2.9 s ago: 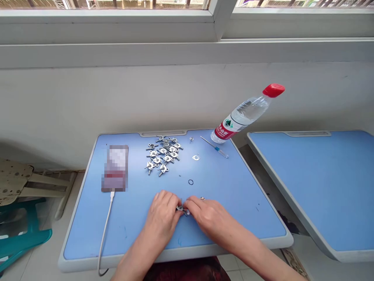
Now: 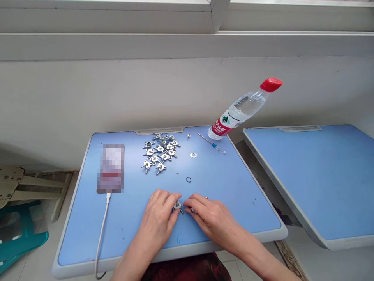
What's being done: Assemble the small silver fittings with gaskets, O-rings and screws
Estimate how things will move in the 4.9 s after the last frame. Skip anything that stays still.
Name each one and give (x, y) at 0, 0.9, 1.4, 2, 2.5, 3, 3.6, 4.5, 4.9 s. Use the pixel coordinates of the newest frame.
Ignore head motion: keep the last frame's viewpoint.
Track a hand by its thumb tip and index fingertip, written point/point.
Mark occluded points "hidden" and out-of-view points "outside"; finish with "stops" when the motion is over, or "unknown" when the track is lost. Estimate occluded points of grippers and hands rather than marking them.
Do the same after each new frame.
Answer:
small clear-handled screwdriver: (192, 210) (200, 206) (198, 205) (186, 204) (191, 202) (191, 204) (185, 206) (191, 206) (186, 208)
left hand: (175, 208)/(181, 199) (176, 207)/(181, 207) (176, 206)/(181, 207) (177, 205)/(181, 207) (175, 206)/(181, 207) (175, 206)/(181, 207) (175, 206)/(181, 208) (176, 208)/(182, 207) (175, 208)/(182, 192)
right hand: (192, 205)/(186, 209) (201, 203)/(197, 212) (196, 204)/(193, 211) (192, 205)/(183, 203) (194, 203)/(185, 197) (196, 204)/(182, 195) (194, 205)/(185, 202) (196, 206)/(180, 199) (196, 207)/(180, 202)

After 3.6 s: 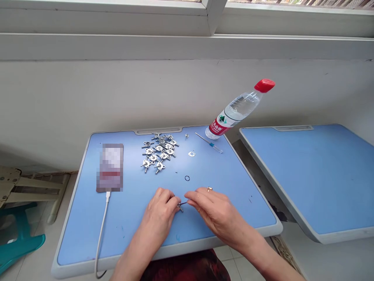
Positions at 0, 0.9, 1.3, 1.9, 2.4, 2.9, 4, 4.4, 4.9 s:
small clear-handled screwdriver: (185, 203) (190, 203) (185, 205) (194, 199) (185, 205) (189, 205) (198, 204) (183, 206) (184, 206)
left hand: (175, 204)/(180, 206) (175, 206)/(181, 205) (174, 206)/(182, 190) (172, 206)/(178, 184) (171, 205)/(177, 184) stops
right hand: (193, 202)/(184, 200) (195, 203)/(180, 196) (195, 203)/(180, 199) (190, 200)/(184, 195) (192, 202)/(189, 206) (197, 201)/(192, 208) (195, 203)/(190, 209) (192, 206)/(186, 214) (185, 206)/(180, 214)

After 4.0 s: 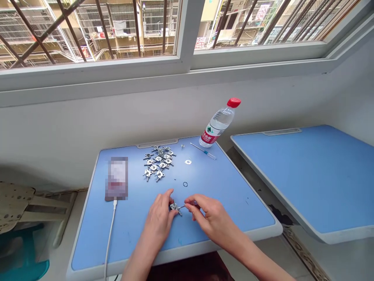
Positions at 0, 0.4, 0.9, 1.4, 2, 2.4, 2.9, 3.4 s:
small clear-handled screwdriver: (192, 204) (178, 204) (180, 206) hidden hidden hidden hidden hidden
right hand: (189, 202)/(186, 209) (185, 204)/(181, 211) (181, 205)/(178, 213) (177, 204)/(178, 213) (174, 199)/(172, 204) (187, 204)/(178, 211) (171, 196)/(175, 204) (189, 205)/(175, 213)

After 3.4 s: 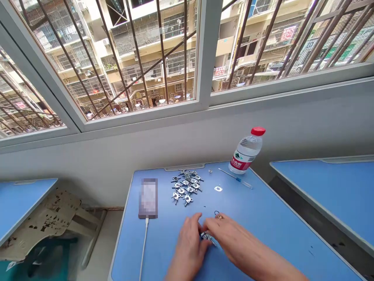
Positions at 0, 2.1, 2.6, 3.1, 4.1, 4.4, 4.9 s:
silver valve fitting: (207, 237) (186, 206) stops
silver valve fitting: hidden hidden hidden (177, 176) (216, 225) (216, 227) (217, 230)
small clear-handled screwdriver: hidden hidden hidden (306, 265) (235, 189) (231, 175) (224, 189)
left hand: (204, 242)/(201, 215) (176, 186)/(181, 182) (175, 175)/(180, 172) (177, 179)/(181, 176) (212, 228)/(216, 218) (215, 231)/(221, 228) (215, 234)/(222, 230)

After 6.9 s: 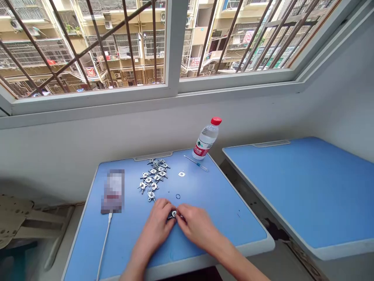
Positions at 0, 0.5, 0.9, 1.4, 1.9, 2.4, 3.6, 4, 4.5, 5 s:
small clear-handled screwdriver: hidden (187, 201) (189, 209) (191, 222) (187, 221) (187, 210) (186, 196) (189, 174) (187, 175) (196, 220)
black O-ring: (178, 196) (178, 196) (180, 196) (179, 215) hidden hidden hidden hidden hidden hidden
flat silver gasket plate: (182, 174) (182, 174) (182, 174) (182, 174) (182, 174) (182, 174) (182, 174) (182, 174) (183, 177) (185, 216)
right hand: (180, 215)/(179, 220) (182, 200)/(180, 200) (182, 195)/(179, 199) (186, 220)/(182, 227) (182, 218)/(178, 222) (181, 207)/(177, 207) (180, 196)/(177, 199) (186, 178)/(182, 174) (185, 178)/(184, 178) (192, 216)/(182, 220)

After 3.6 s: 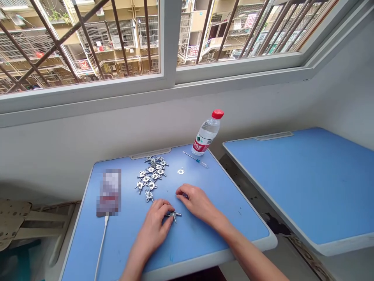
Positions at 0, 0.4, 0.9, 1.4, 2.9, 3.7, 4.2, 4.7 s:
small clear-handled screwdriver: (185, 195) (188, 172) (186, 172) (196, 221) (199, 237) (205, 250) (197, 232) (191, 220)
flat silver gasket plate: (181, 172) (181, 172) (182, 175) (184, 217) (181, 235) (181, 240) (179, 225) (177, 213)
left hand: (171, 217)/(177, 215) (169, 217)/(177, 213) (167, 219)/(176, 213) (167, 221)/(177, 213) (177, 233)/(180, 231) (182, 242)/(189, 240) (164, 221)/(169, 207) (165, 217)/(176, 211)
right hand: (179, 195)/(176, 198) (185, 175)/(180, 172) (184, 176)/(183, 175) (191, 217)/(181, 221) (186, 230)/(188, 241) (186, 243)/(186, 251) (187, 224)/(184, 231) (182, 213)/(182, 221)

